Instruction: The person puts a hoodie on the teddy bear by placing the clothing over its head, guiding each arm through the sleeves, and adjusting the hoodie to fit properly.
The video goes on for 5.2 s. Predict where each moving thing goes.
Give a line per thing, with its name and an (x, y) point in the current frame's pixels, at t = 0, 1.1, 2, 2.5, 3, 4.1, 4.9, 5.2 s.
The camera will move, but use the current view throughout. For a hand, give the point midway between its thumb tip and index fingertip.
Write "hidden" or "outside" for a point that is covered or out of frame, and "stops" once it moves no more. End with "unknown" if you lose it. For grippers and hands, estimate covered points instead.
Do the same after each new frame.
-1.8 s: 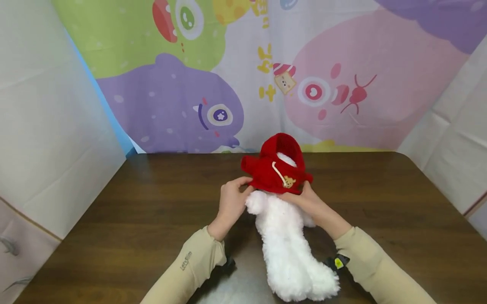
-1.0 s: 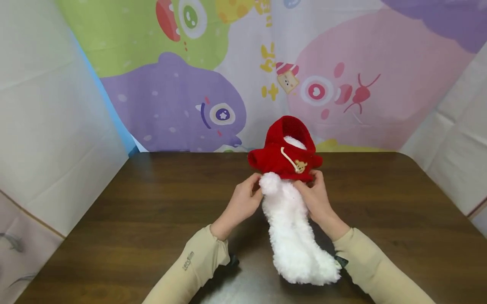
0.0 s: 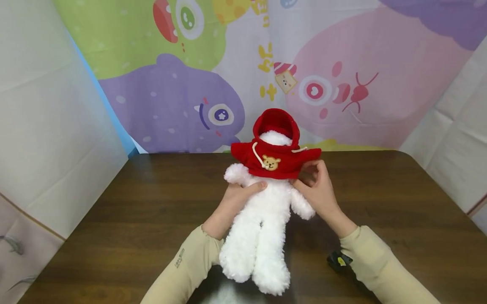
white teddy bear: (268, 195) (270, 202) (287, 204) (286, 214) (283, 208) (274, 223) stops
red hoodie: (274, 155) (270, 159) (284, 157) (278, 167) (281, 162) (274, 181) stops
left hand: (258, 177) (263, 181) (251, 165) (250, 169) (247, 170) (264, 185) stops
right hand: (293, 171) (290, 183) (289, 174) (287, 180) (291, 176) (282, 187) (286, 172) (285, 176)

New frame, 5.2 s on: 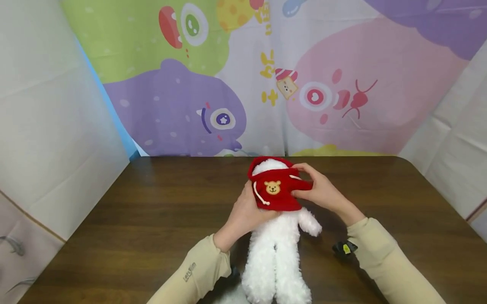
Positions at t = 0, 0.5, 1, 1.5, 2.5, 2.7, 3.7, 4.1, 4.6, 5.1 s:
white teddy bear: (276, 227) (278, 228) (277, 229) (276, 230) (273, 236) (273, 237) (273, 248) (276, 246) (281, 244) (282, 245)
red hoodie: (275, 187) (277, 189) (277, 195) (276, 200) (277, 206) (276, 209) (275, 224) (277, 222) stops
left hand: (266, 191) (266, 189) (260, 193) (258, 194) (256, 174) (253, 171) (249, 177) (252, 179) (252, 183) (254, 186)
right hand: (286, 179) (291, 183) (290, 187) (289, 198) (292, 176) (292, 176) (287, 184) (288, 182) stops

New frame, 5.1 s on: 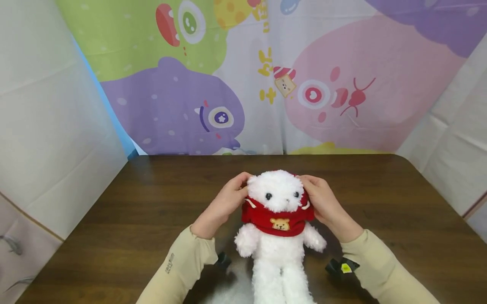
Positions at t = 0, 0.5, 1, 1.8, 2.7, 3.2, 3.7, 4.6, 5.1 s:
white teddy bear: (280, 243) (276, 244) (278, 245) (268, 245) (267, 248) (273, 239) (278, 238) (283, 228) (284, 229)
red hoodie: (278, 220) (276, 220) (284, 221) (276, 218) (277, 220) (276, 214) (277, 217) (276, 193) (280, 193)
left hand: (252, 184) (258, 176) (275, 192) (260, 196) (263, 198) (265, 190) (269, 185) (255, 174) (255, 178)
right hand: (287, 178) (286, 180) (291, 179) (281, 196) (291, 197) (292, 194) (279, 191) (291, 173) (294, 174)

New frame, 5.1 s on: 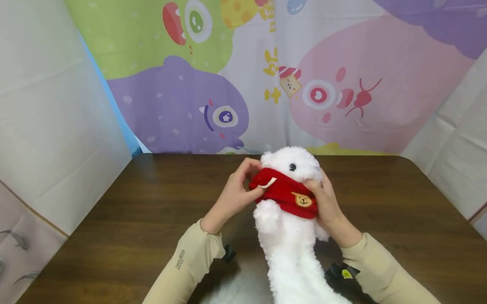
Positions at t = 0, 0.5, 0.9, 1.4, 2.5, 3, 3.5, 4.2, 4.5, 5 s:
white teddy bear: (288, 229) (289, 221) (278, 231) (275, 227) (283, 229) stops
red hoodie: (285, 193) (291, 192) (279, 210) (278, 207) (275, 199) (273, 193) (271, 194) (272, 200) stops
left hand: (259, 177) (265, 180) (262, 172) (259, 170) (265, 173) (255, 197) (260, 211) (264, 211) (264, 213) (263, 208)
right hand: (299, 174) (299, 168) (283, 176) (288, 174) (274, 206) (274, 203) (272, 201) (263, 206) (266, 211) (268, 213)

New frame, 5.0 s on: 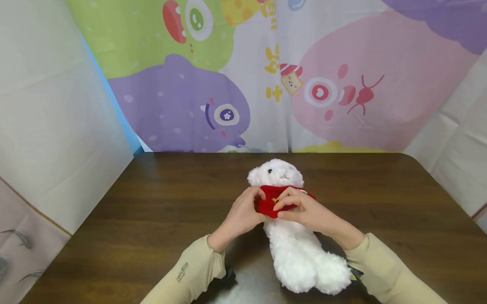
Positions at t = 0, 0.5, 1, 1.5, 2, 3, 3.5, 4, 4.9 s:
white teddy bear: (288, 227) (280, 222) (282, 218) (285, 222) (282, 221) (279, 212) (279, 214) (273, 205) (268, 196)
red hoodie: (275, 200) (278, 195) (277, 196) (281, 197) (282, 198) (277, 191) (276, 193) (272, 187) (269, 180)
left hand: (266, 206) (258, 200) (258, 204) (269, 201) (267, 202) (260, 195) (258, 196) (251, 196) (245, 191)
right hand: (271, 212) (272, 211) (288, 199) (293, 199) (295, 209) (293, 202) (292, 209) (282, 200) (278, 203)

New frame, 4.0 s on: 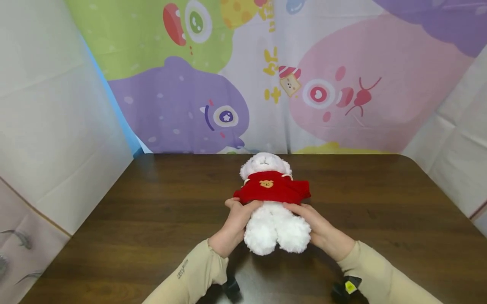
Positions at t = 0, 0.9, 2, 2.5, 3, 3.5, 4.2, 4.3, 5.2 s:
white teddy bear: (272, 205) (267, 196) (282, 193) (286, 186) (278, 189) (278, 194) (280, 196) (280, 196) (280, 202)
red hoodie: (270, 187) (268, 181) (282, 181) (288, 177) (278, 178) (277, 181) (278, 188) (279, 188) (280, 194)
left hand: (250, 197) (244, 192) (260, 196) (265, 196) (264, 188) (262, 189) (263, 189) (263, 190) (273, 199)
right hand: (281, 201) (276, 203) (286, 187) (294, 182) (284, 186) (287, 183) (291, 188) (291, 188) (281, 208)

